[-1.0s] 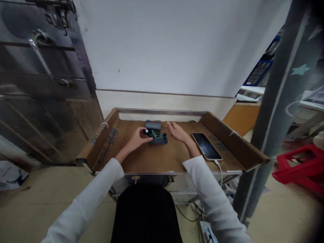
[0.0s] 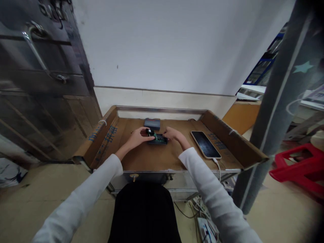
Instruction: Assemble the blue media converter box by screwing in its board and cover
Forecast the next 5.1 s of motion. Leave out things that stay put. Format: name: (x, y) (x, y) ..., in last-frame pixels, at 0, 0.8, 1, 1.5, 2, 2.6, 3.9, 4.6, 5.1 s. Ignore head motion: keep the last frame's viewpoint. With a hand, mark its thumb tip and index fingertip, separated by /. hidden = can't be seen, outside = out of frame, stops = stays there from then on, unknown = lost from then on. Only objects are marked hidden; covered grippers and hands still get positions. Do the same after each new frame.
left hand: (154, 138)/(151, 130) (154, 138)/(151, 129) (155, 136)/(151, 127) (156, 138)/(152, 128) (153, 140)/(151, 129) (151, 141)/(150, 128) (153, 141)/(151, 130) (143, 129)/(143, 125) (130, 135)/(131, 135)
right hand: (159, 135)/(160, 134) (163, 131)/(162, 133) (163, 131)/(162, 132) (164, 130)/(162, 131) (163, 129)/(161, 127) (163, 128)/(162, 131) (163, 128)/(161, 132) (171, 129)/(173, 127) (173, 128)/(174, 127)

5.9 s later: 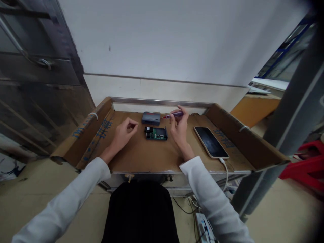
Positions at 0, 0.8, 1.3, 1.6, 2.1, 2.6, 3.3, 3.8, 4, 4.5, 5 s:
purple and red screwdriver: (172, 115) (169, 120) (168, 120) (168, 119) (168, 119) (172, 123) stops
left hand: (138, 126)/(137, 125) (148, 124)/(146, 119) (149, 125)/(147, 120) (148, 126)/(148, 122) (149, 127)/(151, 123) (152, 132)/(154, 125) (153, 141)/(153, 127) (153, 140)/(153, 128) (153, 139)/(154, 128) (157, 136)/(156, 134) (155, 134)/(156, 134)
right hand: (172, 115)/(177, 107) (169, 121)/(173, 117) (168, 121)/(172, 118) (167, 119)/(171, 116) (165, 118)/(172, 112) (172, 118)/(173, 112) (168, 122)/(167, 115) (166, 124)/(165, 118) (168, 122)/(169, 117) (172, 117)/(174, 113) (172, 118)/(174, 114)

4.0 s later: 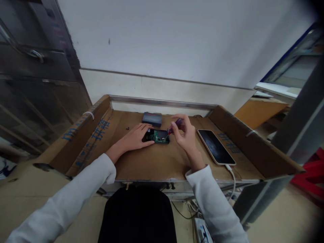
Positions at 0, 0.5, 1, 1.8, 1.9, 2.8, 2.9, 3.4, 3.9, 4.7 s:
left hand: (154, 142)/(155, 130) (158, 139)/(158, 136) (157, 137)/(157, 137) (153, 146)/(153, 126) (152, 146)/(152, 126) (154, 142)/(152, 128) (155, 142)/(153, 129) (156, 142)/(153, 128) (155, 140)/(153, 129) (157, 137)/(156, 131)
right hand: (172, 124)/(172, 118) (176, 119)/(179, 115) (176, 120)/(179, 116) (174, 124)/(175, 119) (173, 124)/(173, 120) (169, 126)/(168, 120) (167, 125)/(166, 119) (169, 126)/(167, 118) (169, 126)/(168, 119) (179, 121)/(183, 115)

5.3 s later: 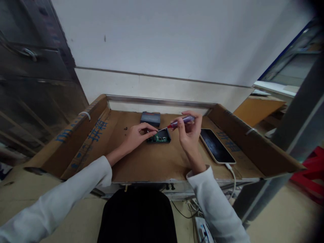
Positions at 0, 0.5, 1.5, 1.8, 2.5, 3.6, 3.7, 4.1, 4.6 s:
purple and red screwdriver: (177, 124) (177, 123) (176, 123) (177, 117) (176, 122) (176, 122) (176, 123) (180, 119) (176, 122)
left hand: (156, 133)/(157, 131) (155, 129)/(154, 128) (156, 130)/(155, 129) (158, 134)/(157, 120) (156, 142)/(155, 129) (156, 141)/(155, 128) (156, 141)/(154, 127) (151, 143)/(152, 130) (151, 143)/(152, 131)
right hand: (179, 120)/(183, 115) (181, 119)/(189, 119) (173, 122)/(185, 118) (175, 115)/(185, 107) (173, 123)/(178, 109) (171, 124)/(176, 112) (171, 124)/(177, 112) (177, 117)/(185, 109) (172, 121)/(179, 112)

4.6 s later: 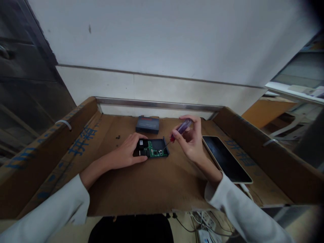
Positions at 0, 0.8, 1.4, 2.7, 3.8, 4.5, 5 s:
purple and red screwdriver: (177, 134) (173, 135) (169, 140) (177, 136) (184, 133) (180, 135) (175, 132)
left hand: (147, 157)/(148, 141) (146, 156)/(147, 141) (145, 156)/(146, 141) (149, 155)/(147, 140) (148, 146)/(145, 134) (148, 154)/(146, 140) (155, 150)/(154, 146)
right hand: (173, 132)/(182, 120) (166, 138)/(172, 124) (161, 146)/(163, 131) (171, 134)/(180, 125) (178, 129)/(191, 121) (174, 131)/(185, 122) (173, 126)/(183, 119)

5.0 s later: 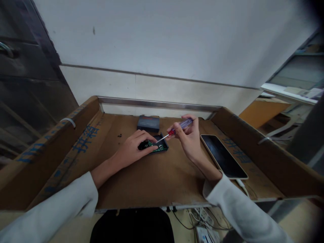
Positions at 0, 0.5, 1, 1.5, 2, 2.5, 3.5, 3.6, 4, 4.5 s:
purple and red screwdriver: (176, 130) (177, 130) (179, 131) (175, 133) (173, 133) (174, 134) (181, 125) (180, 125) (174, 128) (174, 131)
left hand: (156, 147)/(155, 144) (155, 146)/(156, 145) (153, 155)/(149, 131) (150, 156)/(146, 139) (149, 152)/(147, 137) (147, 150)/(146, 138) (146, 156)/(148, 139) (145, 155)/(149, 139) (147, 154)/(149, 138) (149, 154)/(149, 140)
right hand: (174, 124)/(183, 118) (174, 126)/(186, 120) (173, 132)/(183, 119) (169, 136)/(173, 122) (167, 138)/(171, 124) (167, 137)/(173, 123) (181, 121)/(190, 115) (181, 121)/(189, 116) (174, 124)/(181, 120) (171, 128)/(181, 124)

